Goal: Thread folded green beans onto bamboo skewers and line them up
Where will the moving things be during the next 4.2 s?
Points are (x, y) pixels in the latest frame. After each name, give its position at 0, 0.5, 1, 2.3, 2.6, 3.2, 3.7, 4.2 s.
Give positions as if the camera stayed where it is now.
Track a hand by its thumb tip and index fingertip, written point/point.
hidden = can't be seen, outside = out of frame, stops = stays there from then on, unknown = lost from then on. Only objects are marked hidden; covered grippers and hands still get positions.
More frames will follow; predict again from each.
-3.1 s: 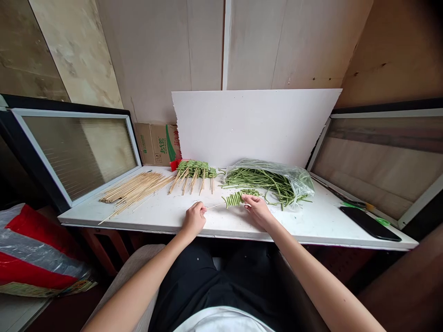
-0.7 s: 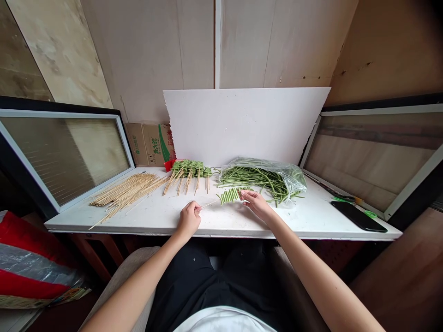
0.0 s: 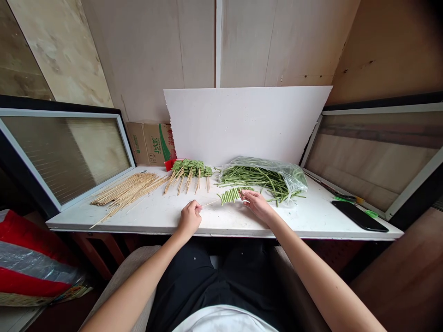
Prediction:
bamboo skewer with green bean pieces: (228, 196) (228, 196) (229, 197) (227, 196) (231, 194) (236, 188) (235, 188) (220, 176)
left hand: (196, 210)/(200, 211) (196, 210)/(200, 211) (196, 211)/(200, 212) (196, 210)/(200, 211) (198, 209)/(201, 211) (209, 209)/(210, 211) (211, 214)/(212, 214) (216, 206)/(211, 208)
right hand: (244, 191)/(242, 197) (244, 191)/(241, 196) (244, 192)/(240, 195) (236, 194)/(236, 194) (225, 200)/(235, 199) (235, 191)/(237, 195) (237, 189)/(239, 197) (237, 189)/(233, 191)

